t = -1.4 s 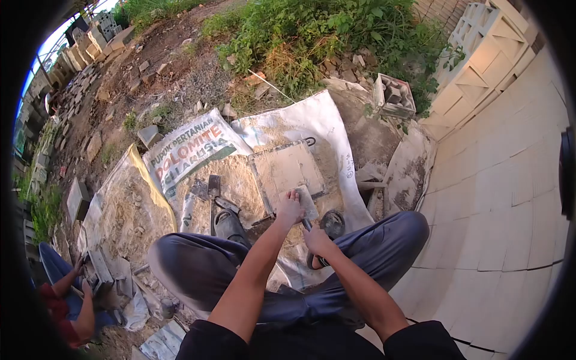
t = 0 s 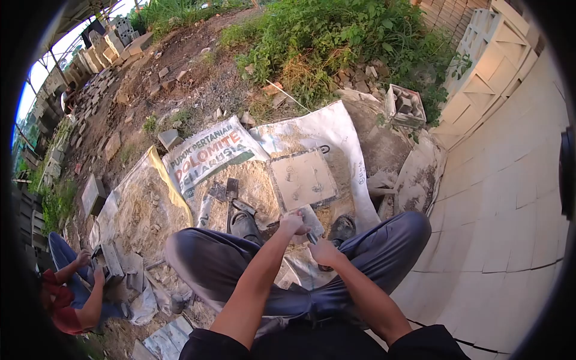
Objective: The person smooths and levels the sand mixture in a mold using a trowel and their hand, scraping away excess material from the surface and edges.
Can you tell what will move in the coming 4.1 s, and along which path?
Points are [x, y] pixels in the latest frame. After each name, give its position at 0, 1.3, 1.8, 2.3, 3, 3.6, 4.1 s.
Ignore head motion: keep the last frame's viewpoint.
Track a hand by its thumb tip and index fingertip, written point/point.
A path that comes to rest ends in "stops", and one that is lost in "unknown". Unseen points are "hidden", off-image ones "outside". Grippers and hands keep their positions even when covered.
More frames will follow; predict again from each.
flat rectangular metal trowel: [309, 223] [321, 203] [317, 170] [333, 214] [334, 195] [335, 181] [325, 175]
left hand: [309, 229]/[299, 213] [321, 211]/[308, 194] [323, 178]/[311, 161] [329, 221]/[321, 202] [280, 206]/[279, 199] [278, 205]/[278, 204] [282, 209]/[281, 208]
right hand: [307, 248]/[313, 247] [322, 225]/[333, 232] [319, 191]/[326, 199] [336, 236]/[344, 247] [337, 218]/[345, 223] [334, 201]/[341, 207] [324, 191]/[331, 200]

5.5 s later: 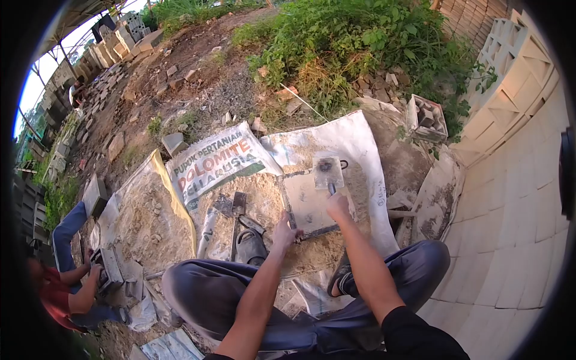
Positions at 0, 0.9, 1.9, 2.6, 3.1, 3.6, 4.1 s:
flat rectangular metal trowel: [328, 175] [331, 204] [318, 226] [321, 198] [341, 239] [339, 191] [367, 234]
left hand: [302, 233]/[284, 211] [301, 229]/[284, 210] [293, 229]/[291, 227] [293, 230]/[291, 228] [300, 235]/[287, 218] [300, 237]/[289, 222] [304, 235]/[292, 216]
right hand: [327, 192]/[333, 201] [336, 223]/[346, 232] [324, 253]/[332, 237] [326, 222]/[333, 223] [353, 262]/[363, 267] [347, 209]/[353, 215] [381, 256]/[389, 261]

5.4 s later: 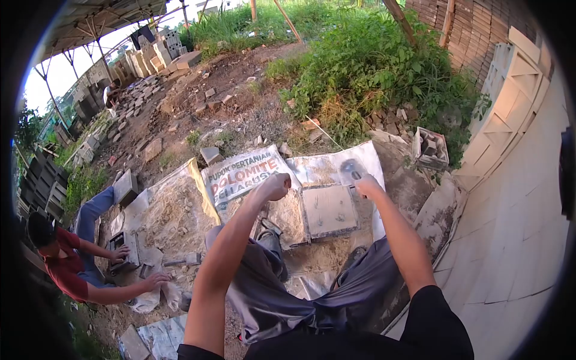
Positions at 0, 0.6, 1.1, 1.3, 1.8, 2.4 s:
flat rectangular metal trowel: [352, 172] [272, 212] [240, 212] stops
left hand: [287, 187]/[288, 186] [268, 220]/[267, 218] [253, 235]/[255, 232] [267, 209]/[273, 199] [307, 200]/[310, 191] [326, 203]/[326, 202]
right hand: [353, 182]/[358, 189] [276, 226]/[275, 227] [257, 243]/[254, 243] [279, 206]/[283, 204] [326, 207]/[334, 205] [349, 211]/[355, 216]

